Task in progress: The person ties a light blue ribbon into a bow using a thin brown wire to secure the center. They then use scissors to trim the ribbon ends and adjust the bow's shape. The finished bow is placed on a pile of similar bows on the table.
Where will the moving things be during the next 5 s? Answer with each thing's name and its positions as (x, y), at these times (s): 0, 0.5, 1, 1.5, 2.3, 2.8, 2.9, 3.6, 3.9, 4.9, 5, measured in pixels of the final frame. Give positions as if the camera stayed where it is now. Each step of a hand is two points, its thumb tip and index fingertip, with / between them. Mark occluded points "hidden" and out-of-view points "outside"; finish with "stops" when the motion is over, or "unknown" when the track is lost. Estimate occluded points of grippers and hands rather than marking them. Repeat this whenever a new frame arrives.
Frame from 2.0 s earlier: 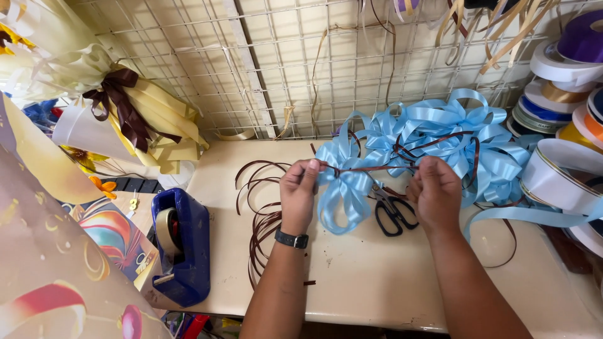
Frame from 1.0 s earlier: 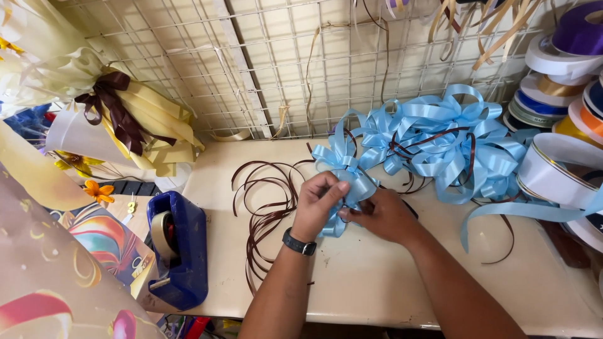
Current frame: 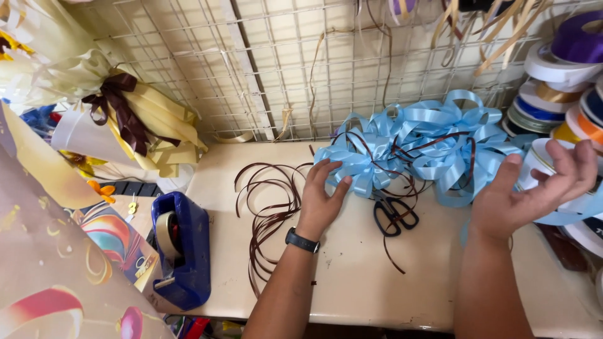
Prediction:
long light blue satin ribbon: (565, 213) (573, 174) (580, 137) (368, 218) (373, 186) (386, 156) (382, 183) (363, 196) (358, 179) (344, 190) (340, 182)
left hand: (348, 178)/(341, 164) (346, 173)/(339, 160) (358, 183)/(365, 176) (331, 164)/(347, 169) (375, 200)/(380, 196) (345, 184)/(343, 188) (367, 197)/(359, 201) (359, 185)/(364, 181) (363, 188)/(361, 167) (328, 167)/(324, 161) (344, 176)/(338, 168)

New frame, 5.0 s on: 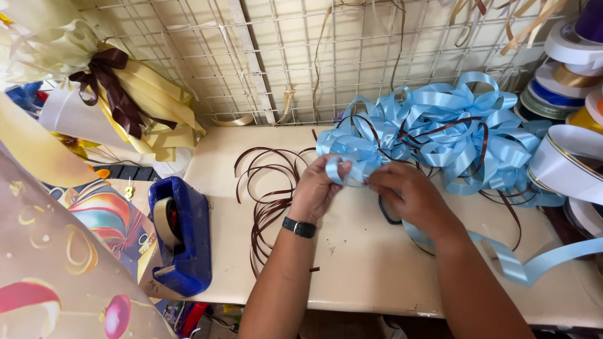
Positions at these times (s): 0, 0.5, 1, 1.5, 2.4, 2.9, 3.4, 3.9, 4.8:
long light blue satin ribbon: (345, 170) (365, 173) (369, 175) (363, 182) (357, 175) (368, 175) (380, 187) (369, 177) (368, 173)
left hand: (350, 163)/(343, 156) (361, 182)/(358, 171) (366, 179)/(362, 171) (365, 183)/(362, 175) (357, 173)/(353, 169) (364, 180)/(361, 175) (375, 200)/(374, 195) (347, 180)/(347, 180) (342, 165)/(342, 162)
right hand: (370, 189)/(365, 182) (382, 170)/(379, 157) (376, 176)/(374, 168) (376, 186)/(369, 179) (370, 186)/(371, 172) (377, 179)/(380, 172) (372, 188)/(385, 170) (400, 171)/(401, 155) (389, 179)/(380, 199)

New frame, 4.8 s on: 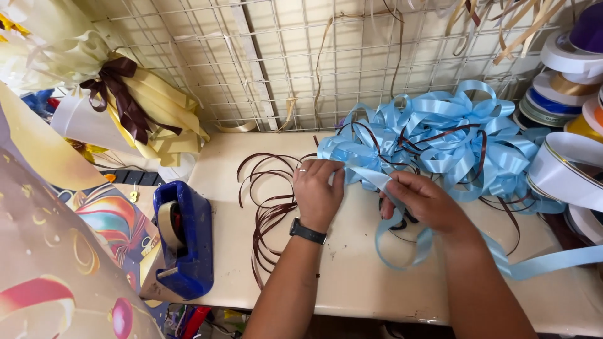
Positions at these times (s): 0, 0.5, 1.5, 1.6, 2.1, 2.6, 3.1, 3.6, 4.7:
long light blue satin ribbon: (367, 177) (370, 186) (369, 188) (370, 189) (371, 190) (331, 162) (374, 183) stops
left hand: (342, 169)/(342, 167) (367, 187)/(365, 184) (369, 189)/(368, 185) (370, 193)/(370, 189) (368, 197)/(370, 191) (332, 163)/(328, 162) (370, 187)/(368, 183) stops
right hand: (388, 183)/(379, 203) (378, 178)/(379, 170) (380, 188)/(374, 181) (382, 195)/(376, 187) (377, 196)/(381, 181) (384, 180)/(383, 175) (400, 175)/(386, 168) (384, 183)/(390, 172) (382, 181)/(387, 168)

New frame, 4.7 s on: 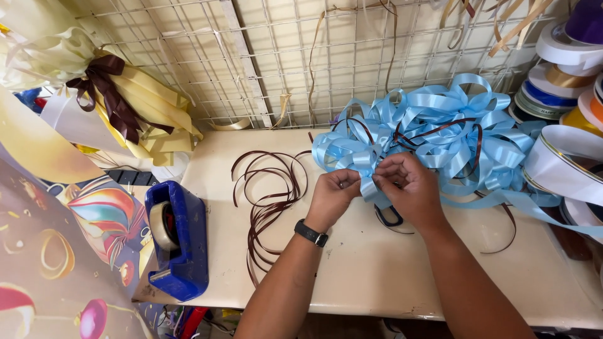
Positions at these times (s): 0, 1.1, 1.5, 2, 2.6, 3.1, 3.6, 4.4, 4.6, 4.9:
long light blue satin ribbon: (369, 179) (370, 187) (364, 178) (373, 186) (356, 177) (355, 180) (362, 190) (372, 191) (376, 180) (377, 179)
left hand: (365, 183)/(364, 179) (375, 194)/(373, 185) (364, 186)/(361, 180) (367, 195)/(365, 191) (347, 180)/(341, 179) (350, 178)/(346, 177) (358, 195)/(355, 192) (368, 202)/(365, 196) (362, 184)/(359, 181) (356, 176)/(357, 173)
right hand: (377, 178)/(382, 164) (379, 195)/(380, 178) (371, 183)/(381, 177) (403, 161)/(376, 169) (491, 140)/(463, 143) (380, 218)/(373, 242) (400, 160)/(416, 178) (385, 185)/(379, 181) (395, 174)/(384, 160) (388, 185)/(389, 180)

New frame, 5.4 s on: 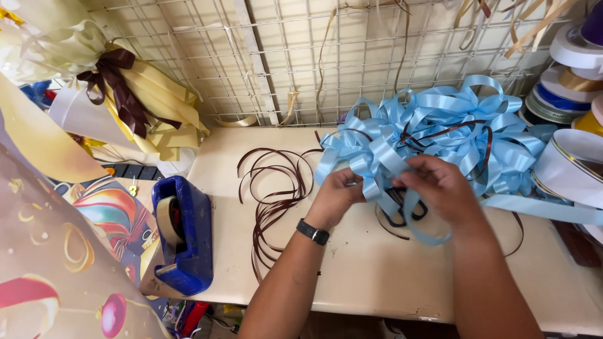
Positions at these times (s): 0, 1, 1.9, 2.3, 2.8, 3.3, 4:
long light blue satin ribbon: (367, 168) (366, 167) (368, 173) (362, 172) (330, 158) (366, 174) (368, 172)
left hand: (372, 179)/(368, 178) (376, 175)/(373, 170) (380, 188)/(376, 182) (364, 170)/(361, 173) (318, 154)/(323, 152) (375, 177)/(373, 178) (378, 181)/(374, 183)
right hand: (403, 178)/(401, 171) (384, 179)/(386, 164) (385, 188)/(391, 181) (386, 175)/(384, 194) (409, 171)/(405, 180) (391, 168)/(385, 166) (386, 180)/(387, 171)

